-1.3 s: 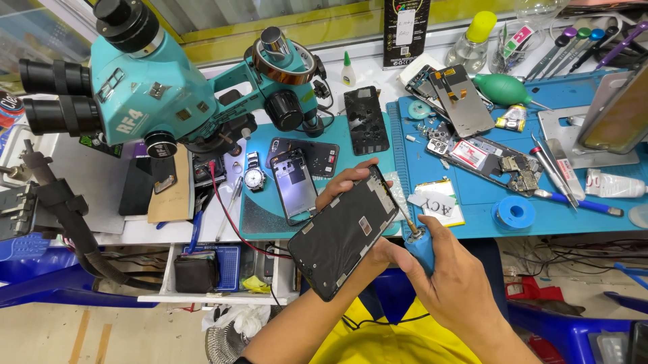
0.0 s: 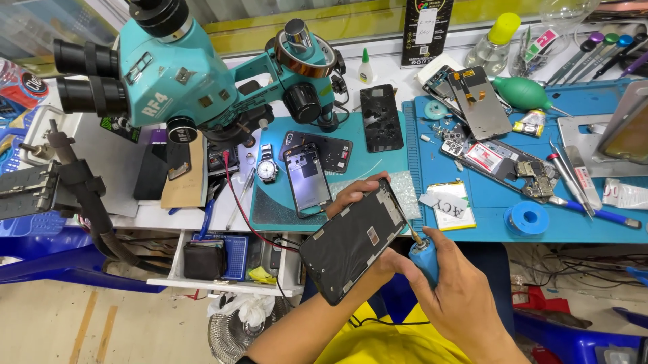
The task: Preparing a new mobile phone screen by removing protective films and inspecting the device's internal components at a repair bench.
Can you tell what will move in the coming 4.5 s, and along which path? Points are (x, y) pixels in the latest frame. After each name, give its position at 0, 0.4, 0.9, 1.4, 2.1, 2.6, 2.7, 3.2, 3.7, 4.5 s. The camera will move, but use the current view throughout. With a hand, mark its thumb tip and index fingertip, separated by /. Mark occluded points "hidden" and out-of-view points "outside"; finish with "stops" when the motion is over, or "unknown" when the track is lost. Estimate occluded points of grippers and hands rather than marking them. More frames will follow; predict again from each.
black phone screen assembly: (353, 241) (355, 231) (364, 227) (360, 217) (375, 227) (375, 225) (376, 227) (387, 233) stops
blue rotary glue-removal tool: (424, 257) (435, 254) (436, 253) (437, 250) (437, 250) (444, 251) (440, 251) (439, 248) (445, 251) (443, 251)
left hand: (406, 279)/(359, 196) (413, 267)/(376, 193) (387, 221)/(374, 173) (370, 214)/(366, 172) (433, 267)/(383, 181) (438, 271)/(381, 179) (435, 268)/(386, 180) (445, 274)/(397, 187) (450, 271)/(395, 185) (448, 274)/(390, 186)
right hand: (405, 266)/(426, 228) (420, 263)/(439, 224) (418, 259)/(439, 223) (421, 257)/(439, 221) (422, 256)/(441, 220) (424, 258)/(450, 219) (424, 258)/(445, 220) (426, 257)/(448, 218) stops

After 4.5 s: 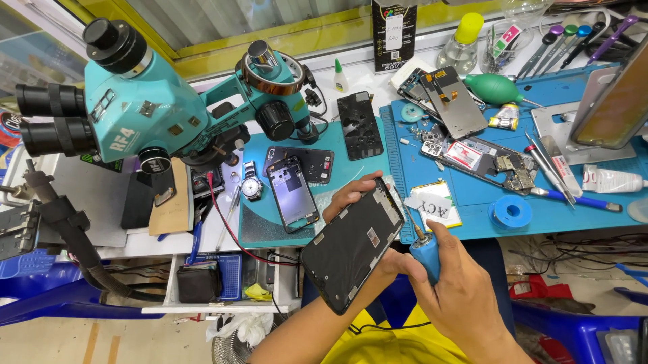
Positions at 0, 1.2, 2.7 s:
black phone screen assembly: (352, 245) (351, 246) (332, 196)
blue rotary glue-removal tool: (426, 254) (423, 257) (441, 255)
left hand: (419, 282)/(357, 198) (411, 284)/(360, 199) (346, 251)/(360, 173)

